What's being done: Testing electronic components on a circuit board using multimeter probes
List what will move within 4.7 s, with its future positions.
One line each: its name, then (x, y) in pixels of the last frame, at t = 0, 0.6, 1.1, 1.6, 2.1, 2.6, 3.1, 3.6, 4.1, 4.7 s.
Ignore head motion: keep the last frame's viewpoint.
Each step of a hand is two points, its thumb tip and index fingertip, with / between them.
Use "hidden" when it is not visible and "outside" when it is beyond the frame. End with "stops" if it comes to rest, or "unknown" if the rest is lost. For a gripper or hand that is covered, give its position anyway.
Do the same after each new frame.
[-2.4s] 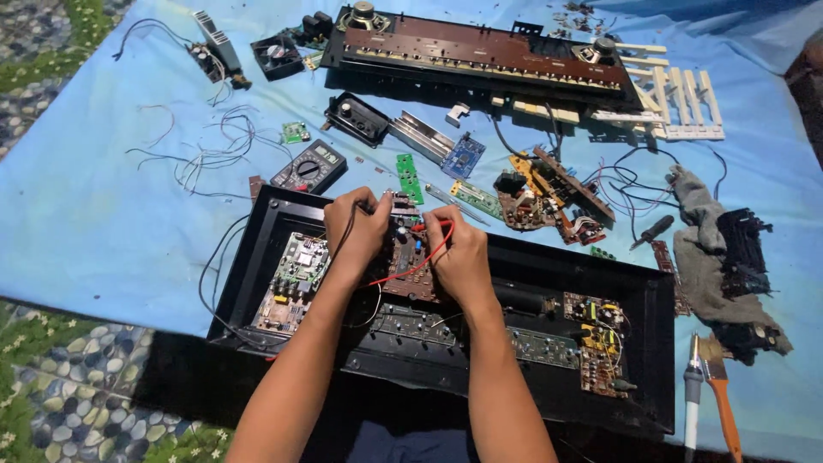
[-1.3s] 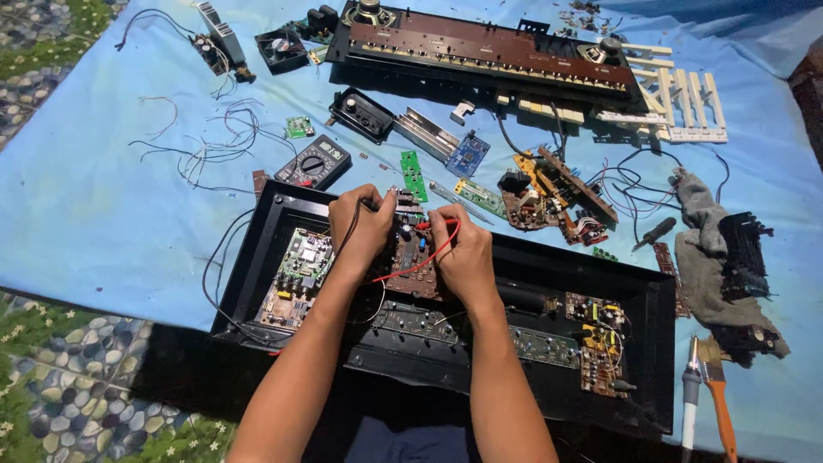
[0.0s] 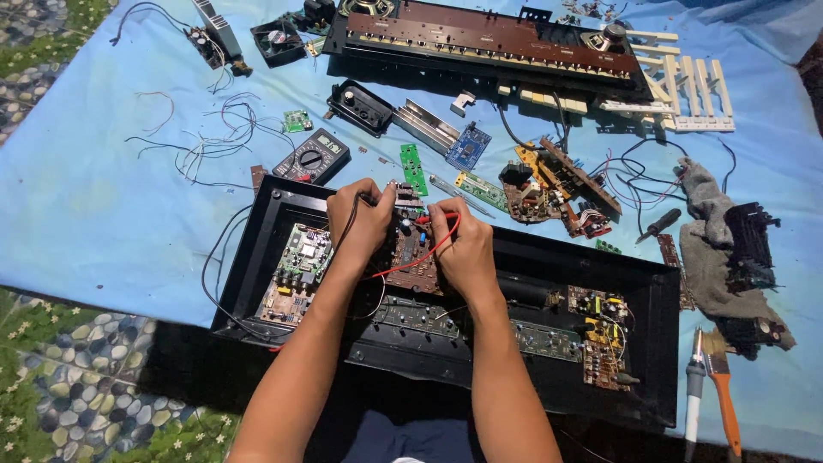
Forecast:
black multimeter probe: (368, 198) (368, 198) (367, 199) (366, 201) (367, 200) (374, 205) (387, 200) (385, 203) (382, 179) (387, 175)

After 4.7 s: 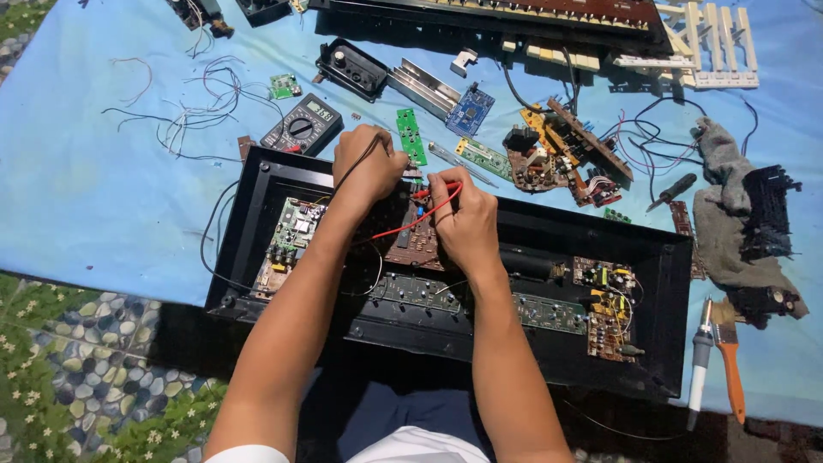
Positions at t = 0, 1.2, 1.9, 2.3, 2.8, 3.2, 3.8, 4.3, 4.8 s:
black multimeter probe: (383, 141) (398, 136) (404, 140) stops
left hand: (391, 160)/(391, 169) (398, 155)/(401, 160) (400, 154)/(404, 158) (405, 156)/(404, 157) stops

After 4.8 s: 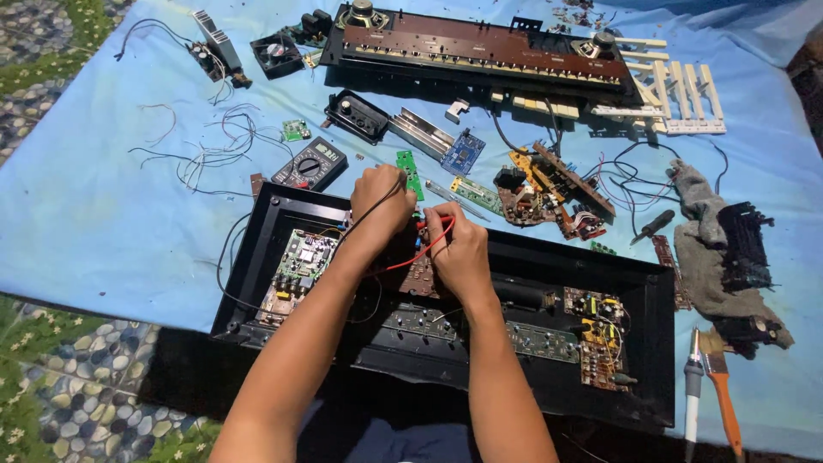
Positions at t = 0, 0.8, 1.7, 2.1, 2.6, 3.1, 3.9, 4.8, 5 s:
red multimeter probe: (431, 223) (433, 223) (432, 276) (430, 281) stops
black multimeter probe: (401, 179) (402, 181) (350, 270) (366, 277) (370, 278) (372, 281) (379, 286) stops
left hand: (405, 195)/(403, 197) (404, 194)/(406, 200) (377, 238)/(371, 269) (387, 248)/(379, 275) (387, 251)/(382, 280) (389, 254)/(383, 282) (391, 256)/(385, 287) stops
right hand: (426, 212)/(430, 222) (432, 212)/(434, 222) (439, 273)/(434, 278) stops

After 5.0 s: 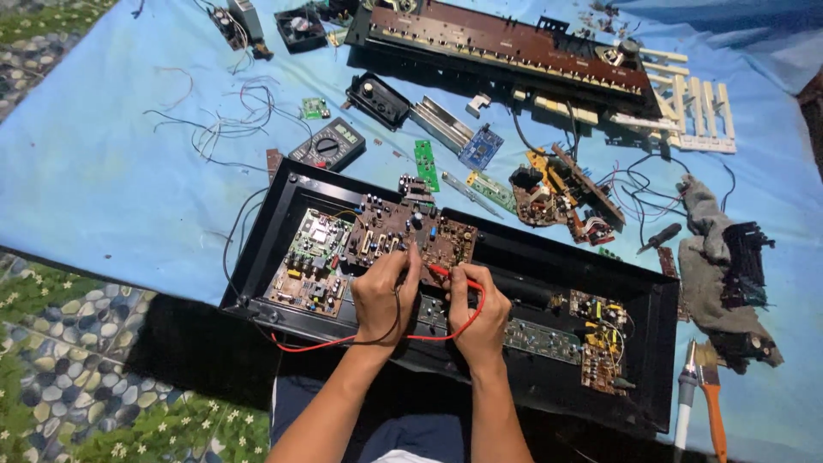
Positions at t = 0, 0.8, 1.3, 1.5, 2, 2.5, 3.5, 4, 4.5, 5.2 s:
black multimeter probe: (401, 277) (403, 273) (404, 274) (404, 276) (400, 276) (397, 274) (406, 275) (408, 288) (387, 285) (393, 266)
left hand: (415, 245)/(410, 275) (417, 244)/(410, 275) (416, 244)/(410, 275) (417, 247)/(411, 277) (414, 245)/(409, 275) (412, 241)/(407, 274) (419, 245)/(413, 275) (431, 267)/(427, 286) (410, 251)/(413, 267) (408, 237)/(409, 262)
right hand: (456, 269)/(451, 273) (460, 268)/(453, 272) (459, 269)/(454, 275) (458, 271)/(453, 276) (457, 273)/(452, 277) (457, 271)/(452, 277) (457, 272)/(452, 277) (442, 282)/(446, 277) (459, 281)/(462, 275) (455, 271)/(454, 271)

